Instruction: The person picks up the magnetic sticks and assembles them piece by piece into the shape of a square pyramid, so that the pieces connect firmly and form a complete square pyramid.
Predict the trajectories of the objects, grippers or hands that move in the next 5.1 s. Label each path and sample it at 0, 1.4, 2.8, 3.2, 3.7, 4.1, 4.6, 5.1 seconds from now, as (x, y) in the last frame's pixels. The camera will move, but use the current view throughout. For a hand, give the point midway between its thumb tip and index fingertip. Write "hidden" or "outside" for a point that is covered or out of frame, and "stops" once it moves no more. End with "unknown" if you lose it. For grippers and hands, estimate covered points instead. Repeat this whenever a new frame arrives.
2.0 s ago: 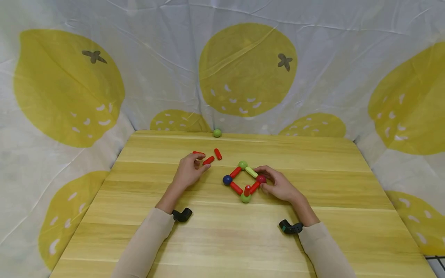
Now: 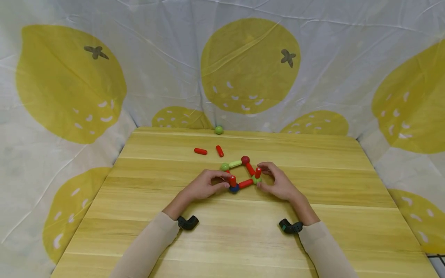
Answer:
red magnetic stick: (258, 173) (259, 160) (257, 160) (257, 160) (257, 161) (251, 158) (240, 155) (239, 156)
red magnetic stick: (233, 181) (257, 182) (257, 183) (258, 183) (257, 183) (259, 180) (259, 171) (262, 166)
red magnetic stick: (200, 151) (200, 151) (208, 160) (221, 167) (233, 179) (235, 183) (242, 184) (253, 184)
left hand: (226, 183) (225, 181) (205, 162) (216, 168) (228, 180) (231, 183) (223, 176) (226, 183)

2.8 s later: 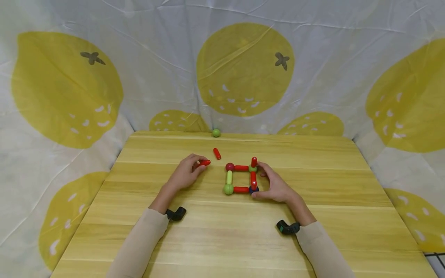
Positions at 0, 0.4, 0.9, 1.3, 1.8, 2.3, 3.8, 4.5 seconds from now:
red magnetic stick: (254, 162) (254, 162) (254, 162) (248, 160) (237, 157) (236, 158) (234, 158) (231, 158)
red magnetic stick: (254, 185) (254, 184) (254, 185) (256, 181) (256, 173) (259, 167) (258, 162) (255, 162)
red magnetic stick: (205, 163) (217, 169) (229, 181) (232, 184) (239, 186) (250, 186) (255, 181) (253, 182)
red magnetic stick: (217, 154) (217, 154) (217, 154) (217, 154) (217, 154) (217, 154) (212, 162) (224, 176)
left hand: (202, 164) (213, 170) (225, 182) (228, 185) (220, 178) (224, 185) (208, 162) (220, 177)

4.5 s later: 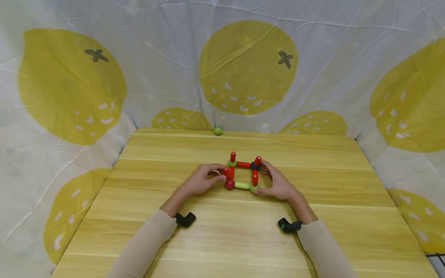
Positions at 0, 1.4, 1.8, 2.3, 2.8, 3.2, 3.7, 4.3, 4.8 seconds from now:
red magnetic stick: (233, 157) (233, 159) (235, 162) (236, 164) (236, 163) (237, 164) (237, 164) (238, 165) hidden
red magnetic stick: (257, 161) (253, 160) (250, 162) stops
red magnetic stick: (226, 174) (232, 177) (234, 177) stops
green magnetic ball: (218, 130) (218, 130) (218, 130) (218, 130) (218, 130) (219, 131) (219, 144) (234, 159) (243, 164)
left hand: (222, 175) (228, 168) (231, 171) (231, 169) (218, 142) (218, 136) (218, 144) (231, 160) (240, 166)
right hand: (251, 175) (249, 168) (245, 168) (245, 173) (249, 177) (250, 177) (249, 178) (248, 178) (247, 172)

